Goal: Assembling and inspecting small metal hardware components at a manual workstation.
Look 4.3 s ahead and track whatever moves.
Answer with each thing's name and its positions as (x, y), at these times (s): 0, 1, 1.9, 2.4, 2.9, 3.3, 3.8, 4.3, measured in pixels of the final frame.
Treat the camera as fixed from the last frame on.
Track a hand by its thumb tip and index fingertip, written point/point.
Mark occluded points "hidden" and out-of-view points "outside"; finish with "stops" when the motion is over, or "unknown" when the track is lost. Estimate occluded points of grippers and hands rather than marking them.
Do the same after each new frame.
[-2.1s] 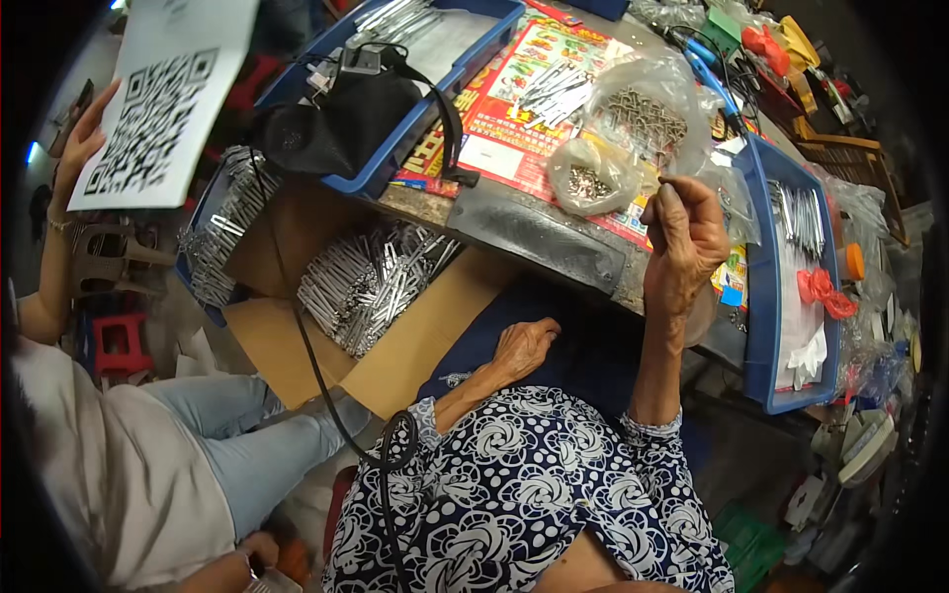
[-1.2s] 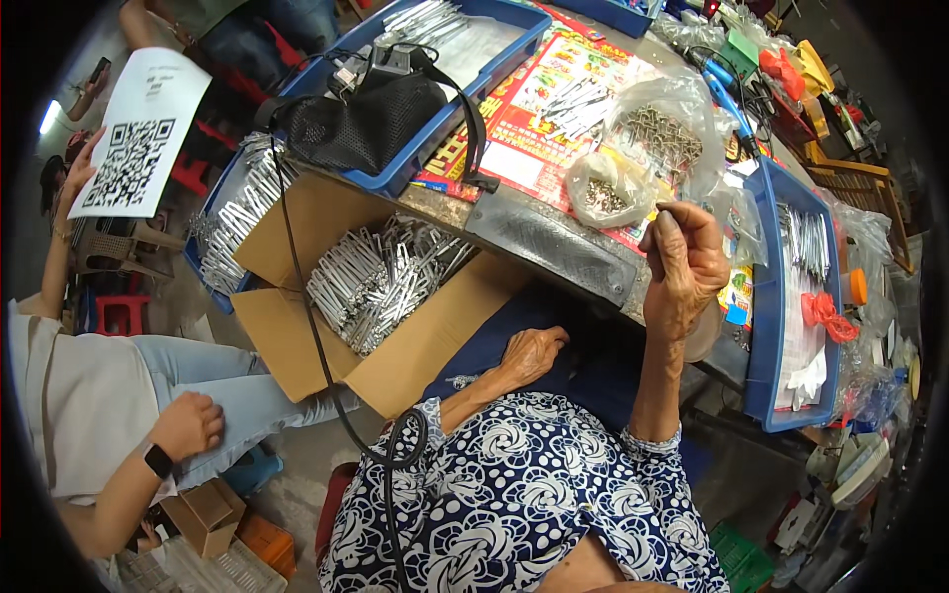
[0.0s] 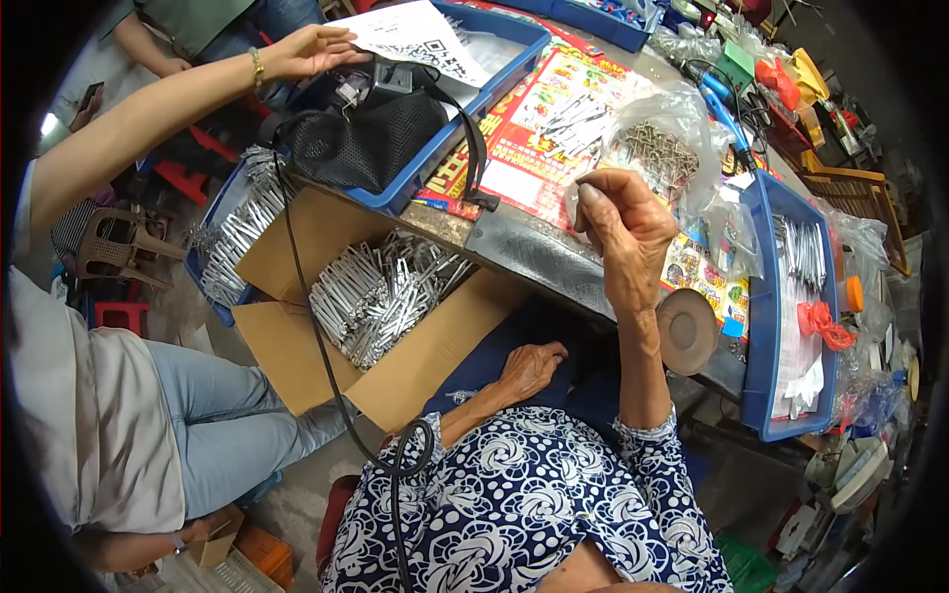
left hand: (558, 358)/(562, 354) (555, 361)/(561, 356) (304, 44)/(334, 26) (348, 46)/(367, 42) (256, 163)/(273, 145) (561, 349)/(567, 345) (559, 347)/(564, 345) (390, 234)/(392, 233)
right hand: (590, 191)/(584, 186) (471, 41)/(470, 44) (463, 44)/(468, 49) (466, 35)/(465, 38) (455, 42)/(453, 49) outside (700, 16)/(695, 19) (642, 30)/(642, 26)

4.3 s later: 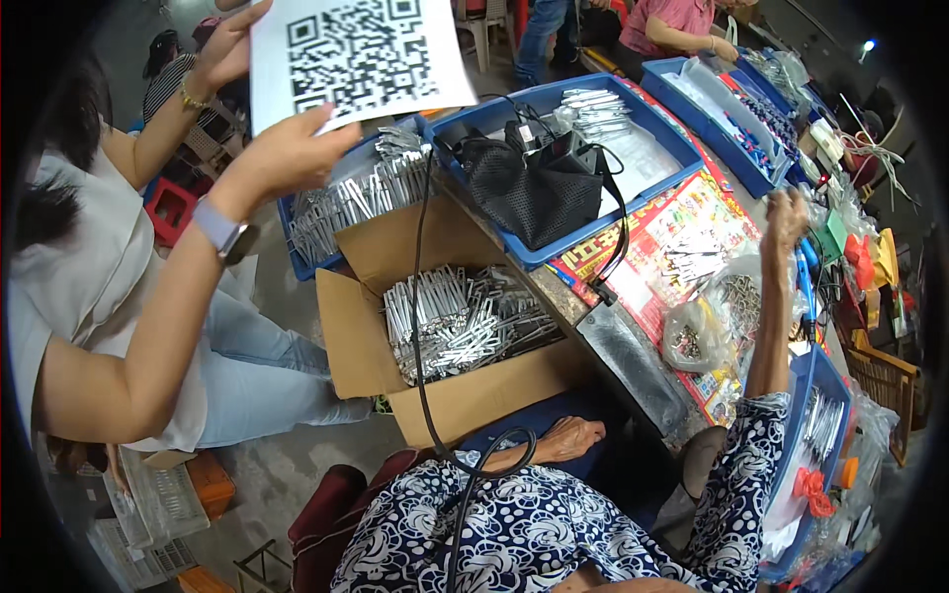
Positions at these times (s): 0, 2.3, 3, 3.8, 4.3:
white paper sheet with QR code: (360, 56) (360, 56) (360, 56) (360, 56) (660, 154)
left hand: (515, 280)/(514, 279) (611, 460)/(615, 456) (595, 438)/(597, 436) stops
right hand: (777, 190)/(778, 185) (692, 363)/(684, 350) (665, 356)/(655, 345) (749, 192)/(743, 189) (722, 180)/(722, 199)

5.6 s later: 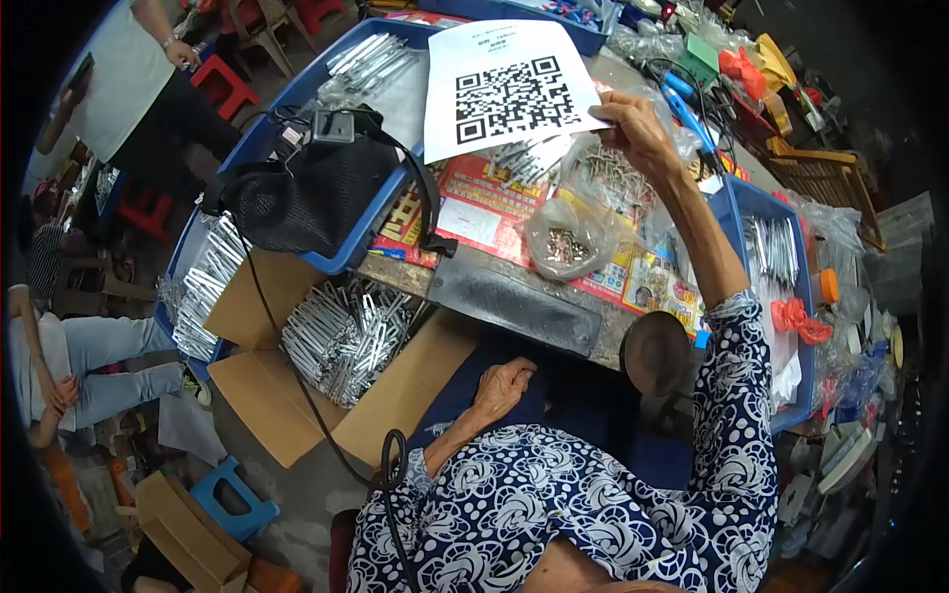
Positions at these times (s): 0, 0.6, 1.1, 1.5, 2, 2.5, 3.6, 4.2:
white paper sheet with QR code: (507, 89) (551, 259) (547, 285) (552, 295) (552, 286) (544, 289) (553, 277) (577, 290)
left hand: (527, 372)/(532, 368) (473, 344)/(494, 342) (460, 341)/(464, 324) (459, 350)/(464, 332) (460, 350)/(463, 334) (460, 351)/(463, 333) (462, 352)/(463, 326) (467, 353)/(473, 326)
right hand: (594, 108)/(594, 113) (638, 316)/(630, 307) (617, 350)/(602, 341) (624, 263)/(615, 266) (622, 237)/(618, 231) (622, 243)/(621, 239) (637, 218)/(635, 210) (672, 239)/(670, 224)

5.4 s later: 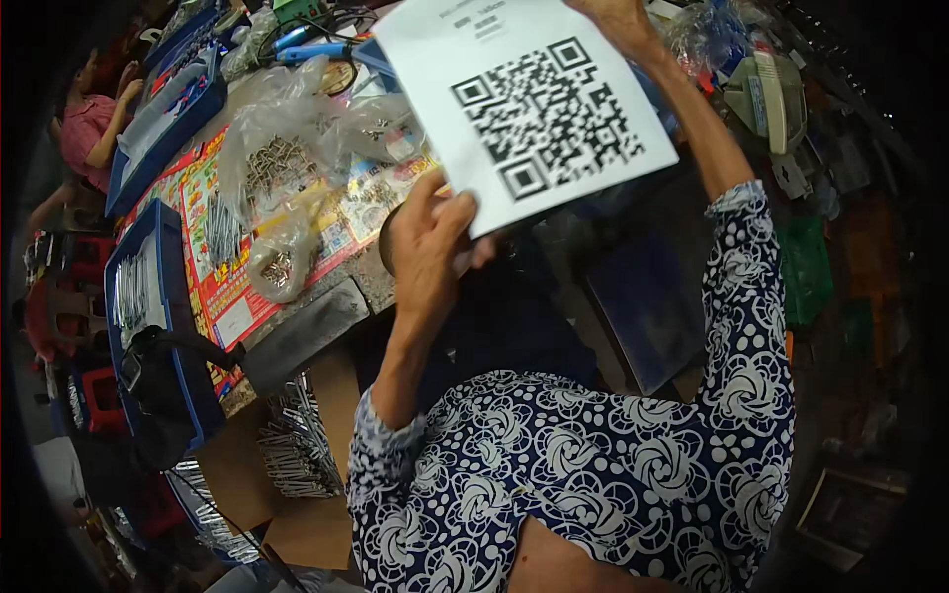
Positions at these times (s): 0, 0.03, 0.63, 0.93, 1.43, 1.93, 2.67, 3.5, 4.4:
white paper sheet with QR code: (522, 96) (530, 93) (549, 112) (574, 89) (598, 59) (586, 63) (563, 66) (568, 72) (564, 94)
crumpled red plastic bag: (577, 43) (577, 43) (577, 43) (696, 82) stops
left hand: (463, 202)/(465, 178) (474, 191)/(474, 169) (553, 165)/(524, 149) (521, 202)/(503, 180) (428, 288)/(428, 268) (421, 308)/(423, 290) (414, 347)/(414, 323) (424, 348)/(422, 325) (400, 340)/(399, 315)
right hand: outside outside (600, 107)/(600, 109) (636, 81)/(631, 80) (668, 66)/(664, 64) (650, 94)/(653, 100) (644, 81)/(651, 90) (639, 77)/(645, 78) (679, 92)/(677, 100)

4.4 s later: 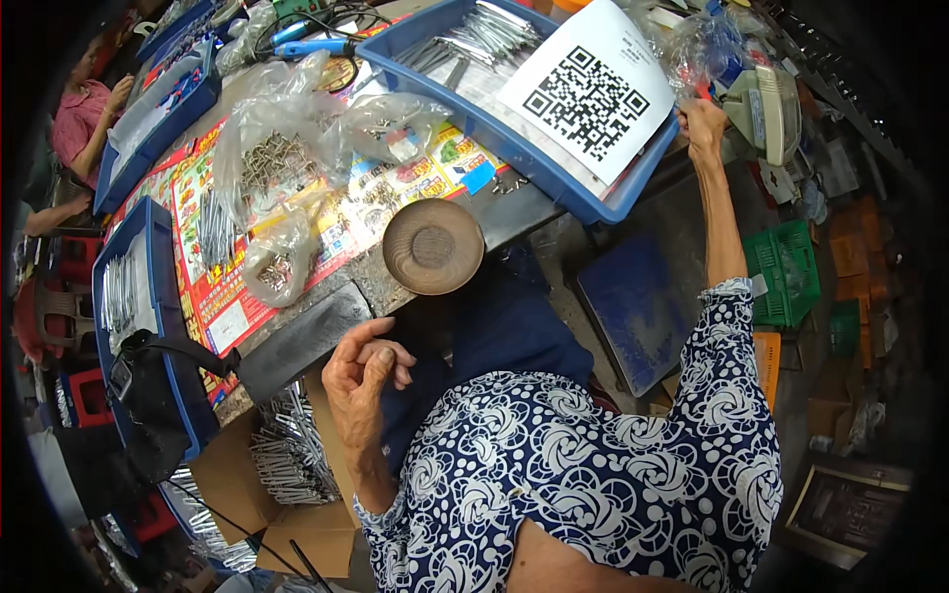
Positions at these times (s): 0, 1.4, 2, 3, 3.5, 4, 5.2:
left hand: (390, 350)/(388, 322) (385, 368)/(379, 343) (389, 379)/(383, 354) (406, 372)/(403, 348) outside/(653, 584) (297, 324)/(291, 301) (311, 291)/(302, 277)
right hand: (681, 101)/(678, 109) (692, 372)/outside (748, 374)/outside (645, 137)/(598, 24) (431, 184)/(419, 174) (411, 187)/(402, 182) (385, 228)/(382, 221)

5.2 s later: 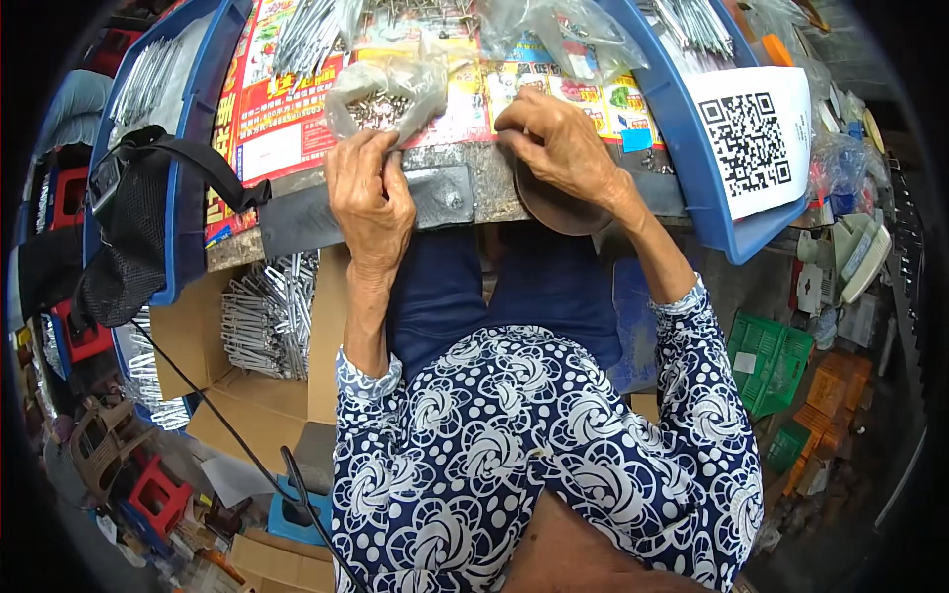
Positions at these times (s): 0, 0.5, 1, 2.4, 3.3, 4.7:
right hand: (511, 134)/(512, 125) (512, 99)/(512, 89) (513, 97)/(506, 86) (522, 129)/(525, 133) (541, 130)/(538, 130) (538, 146)/(534, 148)

